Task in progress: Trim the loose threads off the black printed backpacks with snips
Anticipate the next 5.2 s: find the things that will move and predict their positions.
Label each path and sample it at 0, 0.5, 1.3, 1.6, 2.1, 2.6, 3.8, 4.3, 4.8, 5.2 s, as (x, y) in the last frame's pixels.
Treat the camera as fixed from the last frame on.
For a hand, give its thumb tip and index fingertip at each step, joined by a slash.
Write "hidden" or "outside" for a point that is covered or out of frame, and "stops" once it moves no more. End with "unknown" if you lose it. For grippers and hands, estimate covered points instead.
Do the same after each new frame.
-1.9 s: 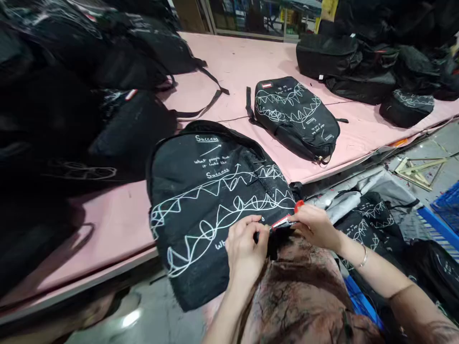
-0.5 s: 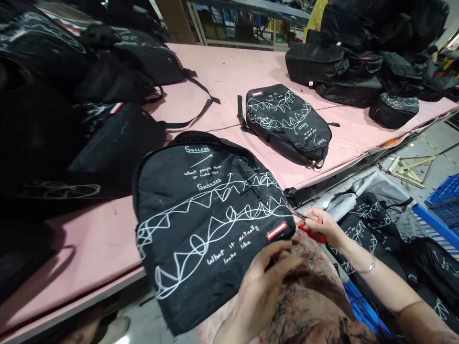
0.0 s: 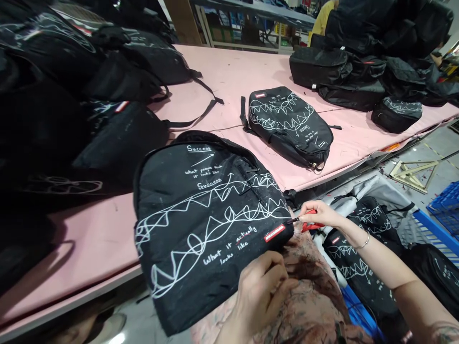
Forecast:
red-handled scissors: (306, 220) (305, 215) (300, 214) (295, 215) (294, 217) (293, 218) (291, 219) (294, 217) (290, 221) (291, 222)
left hand: (287, 275)/(287, 277) (288, 269)/(294, 284) (274, 249)/(288, 256) (275, 248)/(289, 256) (276, 249)/(290, 258) stops
right hand: (300, 220)/(302, 219) (300, 217)/(302, 216) (295, 220)/(297, 217) (289, 223)/(292, 220) (288, 225)/(292, 221) (286, 227)/(291, 220) (285, 227)/(291, 222) (287, 225)/(292, 220) (281, 227)/(286, 223) (284, 227)/(287, 223)

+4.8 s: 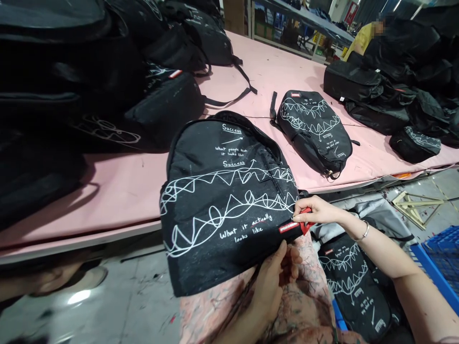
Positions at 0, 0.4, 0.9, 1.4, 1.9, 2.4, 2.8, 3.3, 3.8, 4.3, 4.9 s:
black backpack with white print: (229, 203) (231, 200) (232, 197) (250, 193) (266, 189) (267, 193) (278, 196) (280, 199) stops
red-handled scissors: (304, 219) (305, 220) (310, 220) (340, 216) (322, 226) (280, 239) (257, 257) (248, 268) (259, 250) (257, 246) (265, 246)
right hand: (296, 222)/(299, 220) (297, 223)/(299, 220) (318, 208)/(314, 217) (350, 211)/(342, 212) (324, 227)/(323, 219) (270, 243)/(268, 231) (233, 277)/(236, 258) (238, 278)/(234, 268) (260, 263)/(254, 252) (258, 261)/(252, 253) (263, 261)/(256, 246)

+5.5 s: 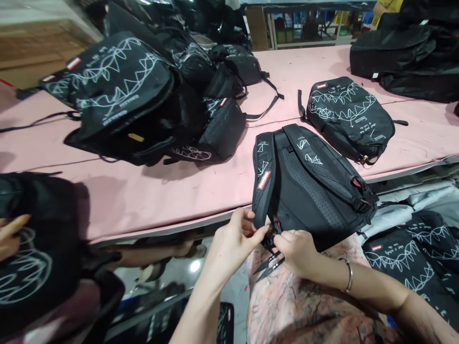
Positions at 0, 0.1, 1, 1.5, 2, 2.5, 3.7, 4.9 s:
red-handled scissors: (273, 261) (275, 259) (285, 219) (285, 219) (284, 220) (289, 219) (280, 229) (275, 227)
left hand: (268, 228)/(253, 220) (259, 220)/(248, 208) (258, 223)/(253, 208) (258, 222)/(254, 209) (260, 223)/(255, 208) (260, 222)/(256, 208) (238, 216)/(235, 211) (253, 232)/(252, 242)
right hand: (276, 246)/(280, 249) (276, 246)/(280, 249) (286, 227)/(285, 222) (285, 226)/(284, 222) (285, 230)/(282, 225) (290, 224)/(290, 219) (263, 239)/(271, 232) (264, 242)/(270, 233)

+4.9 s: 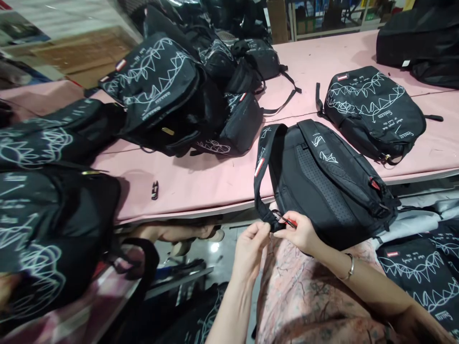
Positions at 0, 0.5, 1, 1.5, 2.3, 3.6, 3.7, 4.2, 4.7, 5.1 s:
red-handled scissors: (287, 222) (298, 230) (296, 229) (301, 221) (303, 214) (296, 223) (296, 223) (293, 218) (299, 214) (300, 214)
left hand: (267, 225)/(266, 234) (275, 231)/(273, 226) (277, 234)/(276, 226) (279, 229)/(276, 223) (276, 225)/(275, 230) (276, 229)/(273, 234) (276, 229)/(272, 235) (271, 228)/(268, 231) (248, 231)/(245, 223) (280, 236)/(283, 230)
right hand: (276, 235)/(282, 227) (297, 231)/(293, 226) (293, 231)/(289, 228) (300, 230)/(297, 218) (303, 220)/(298, 215) (293, 228)/(291, 227) (293, 228)/(292, 227) (282, 222)/(285, 225) (289, 211)/(292, 214) (291, 210)/(294, 212)

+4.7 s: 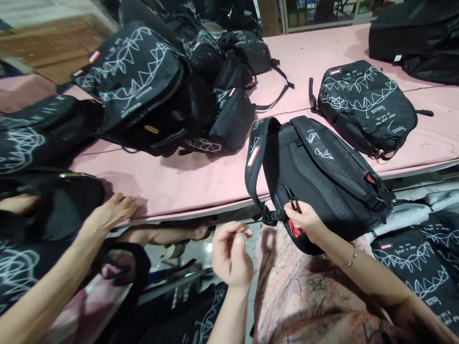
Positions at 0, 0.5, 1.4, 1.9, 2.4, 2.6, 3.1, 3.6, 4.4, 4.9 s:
black backpack with white print: (321, 181) (321, 181) (321, 181) (322, 180) (324, 181) (324, 179) (324, 177) (325, 179) (325, 178) (306, 180)
red-handled scissors: (295, 212) (296, 212) (301, 221) (306, 222) (312, 221) (313, 227) (307, 214) (315, 217) (318, 219) (377, 201)
left hand: (242, 232)/(239, 224) (276, 235)/(279, 228) (271, 237)/(276, 250) (283, 235)/(283, 249) (282, 238)/(287, 248) (295, 244)/(302, 253) (295, 241)/(298, 237) (291, 238)/(290, 229) (290, 241)/(287, 233) (325, 244)/(331, 220)
right hand: (284, 210)/(287, 212) (286, 209)/(289, 211) (303, 227)/(297, 218) (304, 230)/(300, 225) (305, 224)/(299, 217) (297, 229)/(298, 226) (301, 220)/(304, 208) (317, 226)/(315, 219) (321, 230)/(319, 227) (373, 206)/(368, 194)

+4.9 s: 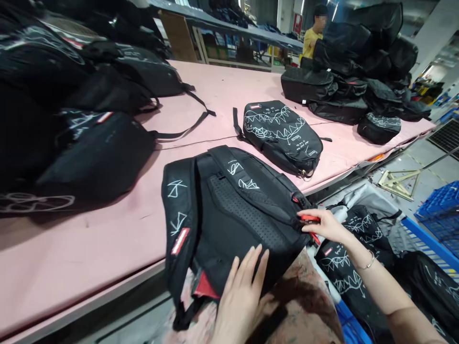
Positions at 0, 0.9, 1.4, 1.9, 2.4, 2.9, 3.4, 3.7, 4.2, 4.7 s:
black backpack with white print: (233, 220) (223, 222) (223, 219) (223, 220) (220, 221) (219, 221) (218, 221) (221, 220) (223, 219) (220, 222)
red-handled scissors: (307, 220) (278, 248) (275, 236) (268, 225) (275, 222) (270, 222) (278, 219) (281, 241) (284, 236) (278, 218)
left hand: (268, 289)/(269, 257) (254, 251)/(250, 239) (238, 240)/(239, 240) (243, 239)/(246, 242) (251, 246)/(242, 229) (260, 248)/(247, 226) (258, 247)/(246, 228) (238, 236)/(237, 234) (253, 224)/(245, 233) (250, 226)/(241, 236)
right hand: (304, 226)/(300, 215) (264, 258)/(265, 245) (270, 241)/(269, 228) (267, 233)/(273, 226) (275, 227)/(279, 220) (271, 231)/(273, 223) (275, 224)/(274, 217) (273, 247)/(274, 242) (277, 255)/(274, 252) (280, 226)/(279, 219)

